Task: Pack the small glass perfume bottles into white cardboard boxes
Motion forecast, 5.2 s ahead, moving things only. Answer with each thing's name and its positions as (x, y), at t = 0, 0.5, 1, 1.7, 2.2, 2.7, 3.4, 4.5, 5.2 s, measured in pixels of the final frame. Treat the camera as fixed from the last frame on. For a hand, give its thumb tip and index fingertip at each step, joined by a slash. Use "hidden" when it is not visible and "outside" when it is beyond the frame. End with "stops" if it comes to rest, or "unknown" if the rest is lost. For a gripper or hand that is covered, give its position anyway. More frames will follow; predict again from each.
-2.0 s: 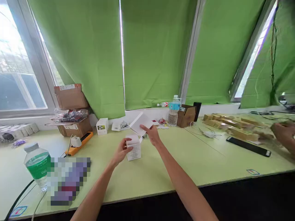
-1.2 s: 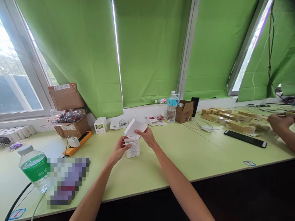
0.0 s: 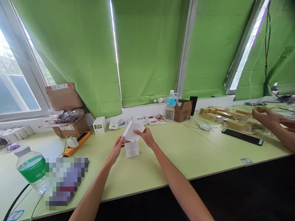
left hand: (124, 138)/(129, 138) (124, 138)/(127, 138) (126, 140)/(127, 138) (128, 141)/(129, 138) stops
right hand: (135, 131)/(134, 129) (135, 131)/(134, 128) (135, 131)/(134, 127) (135, 131)/(136, 125) (135, 131)/(135, 126) (139, 127)/(138, 124) (139, 128)/(139, 128) (137, 133)/(135, 131) (136, 136)/(135, 135)

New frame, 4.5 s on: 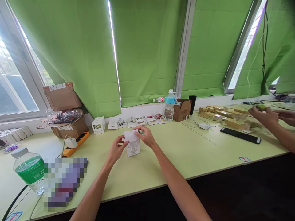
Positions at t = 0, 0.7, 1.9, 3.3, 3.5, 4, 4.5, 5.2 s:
right hand: (136, 133)/(134, 131) (135, 135)/(134, 135) (134, 136)/(133, 136) (133, 135)/(132, 137) (133, 135)/(132, 137) (133, 136)/(132, 138) (133, 140)/(131, 139) (133, 143)/(131, 141)

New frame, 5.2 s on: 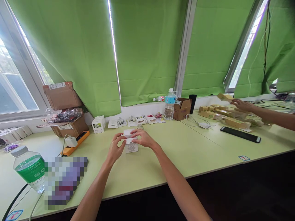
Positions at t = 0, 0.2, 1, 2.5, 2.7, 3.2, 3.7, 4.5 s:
white printed cardboard box: (131, 143) (131, 143) (131, 143) (130, 142) (129, 141) (125, 138) (123, 137) (120, 142)
left hand: (125, 141)/(128, 139) (125, 141)/(127, 139) (125, 140)/(126, 135) (128, 143)/(127, 141) (127, 143)/(126, 140) (123, 141)/(121, 137) (122, 141)/(121, 140) (119, 141)/(117, 139)
right hand: (133, 142)/(131, 140) (133, 142)/(131, 140) (134, 137)/(132, 135) (143, 127)/(140, 129) (144, 128)/(141, 129) (140, 132)/(139, 135) (140, 135)/(139, 138) (141, 134)/(140, 132)

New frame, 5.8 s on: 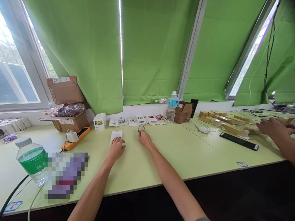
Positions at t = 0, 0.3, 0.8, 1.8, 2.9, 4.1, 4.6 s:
small round glass perfume bottle: (141, 128) (141, 128) (141, 128) (141, 128) (142, 130) (137, 143) (136, 143)
small silver perfume cap: (139, 131) (139, 132) (136, 134) (132, 149) (128, 146) stops
left hand: (124, 146)/(125, 144) (124, 146)/(125, 143) (124, 145)/(124, 142) (133, 152)/(132, 152) (128, 148)/(128, 149) (128, 148)/(128, 148) (126, 148)/(128, 144)
right hand: (140, 135)/(139, 132) (140, 135)/(138, 135) (138, 138)/(135, 137) (134, 147)/(132, 148) (142, 131)/(143, 131) (139, 146)/(138, 144) (139, 146)/(137, 144)

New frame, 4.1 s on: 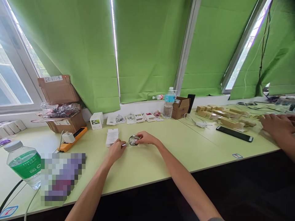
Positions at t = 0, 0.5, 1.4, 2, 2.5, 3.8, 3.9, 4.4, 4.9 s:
small round glass perfume bottle: (134, 141) (133, 141) (137, 137) (138, 136) (138, 136) (138, 136) (138, 136) (138, 136) (136, 138)
small silver perfume cap: (124, 145) (125, 144) (128, 142) (128, 142) (129, 143) (130, 139) (135, 132) stops
left hand: (126, 146)/(126, 146) (124, 146)/(126, 143) (120, 143)/(124, 140) (122, 139)/(122, 140) (121, 138)/(121, 141) (123, 140)/(123, 143) (124, 140)/(123, 143) (130, 144)/(130, 140) (130, 145)/(128, 138)
right hand: (137, 144)/(136, 141) (137, 144)/(135, 142) (139, 140)/(139, 138) (139, 130)/(140, 134) (130, 145)/(129, 139) (129, 141)/(129, 139) (135, 133)/(134, 132) (142, 132)/(142, 132) (138, 135)/(138, 136)

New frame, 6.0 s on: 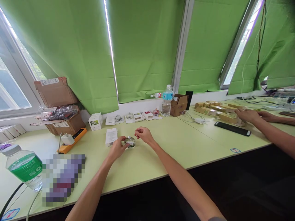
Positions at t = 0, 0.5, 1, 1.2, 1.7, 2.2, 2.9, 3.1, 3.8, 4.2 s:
small silver perfume cap: (136, 134) (133, 132) (130, 136) stops
right hand: (136, 132)/(135, 133) (133, 135)/(131, 133) (131, 137)/(129, 135) (131, 137)/(129, 135) (130, 138)/(128, 135) (129, 138)/(127, 133) (129, 137)/(126, 135) stops

